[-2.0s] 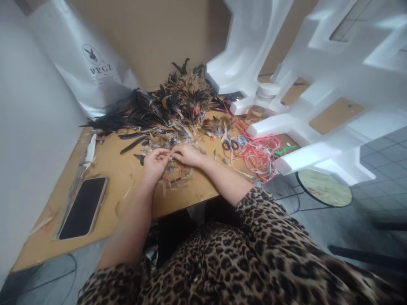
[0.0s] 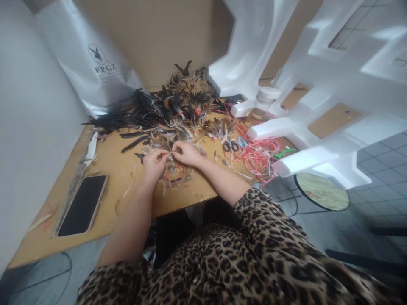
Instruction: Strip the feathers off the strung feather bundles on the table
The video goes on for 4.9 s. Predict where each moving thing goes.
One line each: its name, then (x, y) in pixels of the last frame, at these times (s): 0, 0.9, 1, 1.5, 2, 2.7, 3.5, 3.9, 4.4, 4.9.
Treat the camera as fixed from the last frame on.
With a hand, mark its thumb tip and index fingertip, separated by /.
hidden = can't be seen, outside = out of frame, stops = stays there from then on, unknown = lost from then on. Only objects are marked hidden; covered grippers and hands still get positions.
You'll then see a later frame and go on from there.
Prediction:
small bunch of brown and black feathers: (171, 152) (170, 150) (170, 150) (170, 148) (169, 145) (169, 145) (169, 145) (166, 142) (169, 141) (170, 143)
left hand: (168, 155)/(169, 155) (166, 154)/(166, 153) (165, 155)/(165, 153) (165, 149)/(167, 152) (169, 152)/(165, 150) (168, 153)/(167, 150) (166, 152)/(164, 150) (168, 151)/(165, 149) (167, 151)/(164, 148) (172, 151)/(168, 148)
right hand: (175, 153)/(173, 153) (176, 150)/(176, 151) (177, 149)/(176, 150) (175, 150)/(174, 150) (171, 149)/(172, 149) (173, 148)/(173, 149) (172, 144)/(173, 146) (169, 144)/(171, 145) (167, 144)/(170, 149) (171, 144)/(175, 146)

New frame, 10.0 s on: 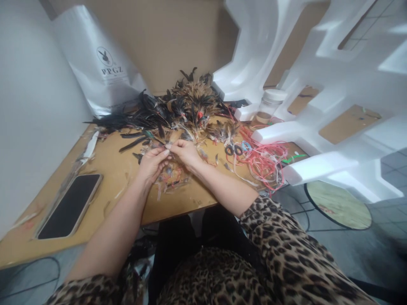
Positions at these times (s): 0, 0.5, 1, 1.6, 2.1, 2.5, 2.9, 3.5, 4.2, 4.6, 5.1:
small bunch of brown and black feathers: (163, 143) (163, 142) (163, 141) (161, 144) (188, 130) (226, 128) (224, 131) stops
left hand: (169, 152)/(168, 152) (167, 152)/(166, 152) (167, 152)/(165, 151) (161, 148)/(160, 150) (151, 143)/(152, 142) (155, 145)/(154, 142) (148, 144)/(147, 141) (137, 142)/(138, 142) (137, 142)/(138, 142) (141, 143)/(143, 144) (149, 146)/(152, 149)
right hand: (166, 144)/(173, 150) (165, 146)/(172, 150) (166, 145)/(172, 148) (162, 149)/(168, 152) (190, 132)/(194, 138) (228, 128)/(229, 129) (227, 133)/(232, 126) (196, 124)/(194, 124) (161, 149)/(160, 150) (164, 140)/(162, 140) (163, 140)/(160, 140)

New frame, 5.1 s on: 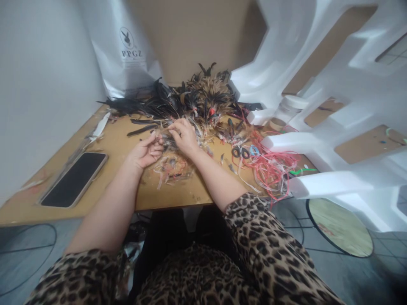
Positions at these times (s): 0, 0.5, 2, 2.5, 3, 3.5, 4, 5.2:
left hand: (157, 134)/(160, 137) (164, 137)/(163, 137) (147, 129)/(144, 132) (151, 132)/(149, 133) (152, 133)/(152, 133) (161, 137)/(160, 136) (162, 137)/(161, 136) (164, 139)/(165, 137)
right hand: (171, 130)/(168, 130) (169, 128)/(170, 132) (169, 141)/(171, 141) (181, 135)/(179, 135) (175, 141)/(175, 144) (174, 139)/(174, 136) (174, 135)/(174, 136) (165, 133)/(170, 136)

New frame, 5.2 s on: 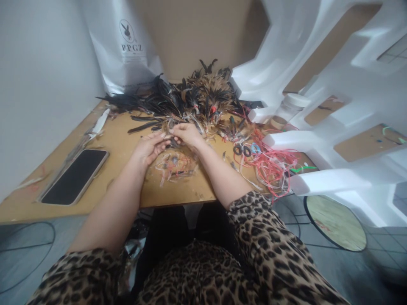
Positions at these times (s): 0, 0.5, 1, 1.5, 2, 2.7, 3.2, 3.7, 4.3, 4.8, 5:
small bunch of brown feathers: (169, 130) (168, 130) (168, 130) (166, 131) (168, 131) (161, 129) (163, 129) (161, 128) (160, 128) (161, 127) (163, 124)
right hand: (167, 130)/(172, 133) (169, 131)/(171, 133) (171, 131)/(171, 125) (166, 131)/(170, 131) (169, 131)/(173, 134) (167, 134)/(169, 135) (166, 139)/(169, 138) (163, 138)/(166, 137) (164, 137)/(164, 139) (164, 136)/(163, 138) (166, 134)/(165, 136)

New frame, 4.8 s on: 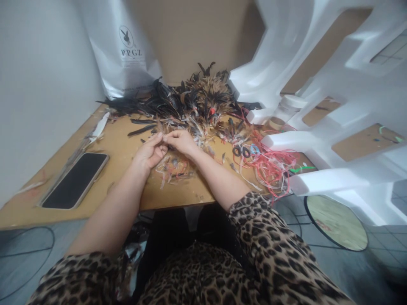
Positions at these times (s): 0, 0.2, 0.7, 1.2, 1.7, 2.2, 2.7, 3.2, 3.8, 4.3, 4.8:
left hand: (164, 135)/(162, 135) (166, 136)/(166, 134) (165, 136)/(164, 135) (161, 136)/(160, 134) (162, 136)/(162, 135) (167, 139)/(168, 137) (167, 141)/(166, 138) (165, 138)/(166, 136) (168, 139)/(168, 137) (169, 141)/(169, 139) (159, 136)/(158, 135)
right hand: (164, 139)/(163, 140) (166, 136)/(165, 139) (167, 138)/(167, 140) (178, 144)/(180, 145) (177, 136)/(180, 139) (172, 133)/(175, 136) (167, 132)/(170, 134) (168, 130)/(175, 136) (166, 132)/(173, 137) (167, 135)/(171, 137) (177, 146)/(178, 147)

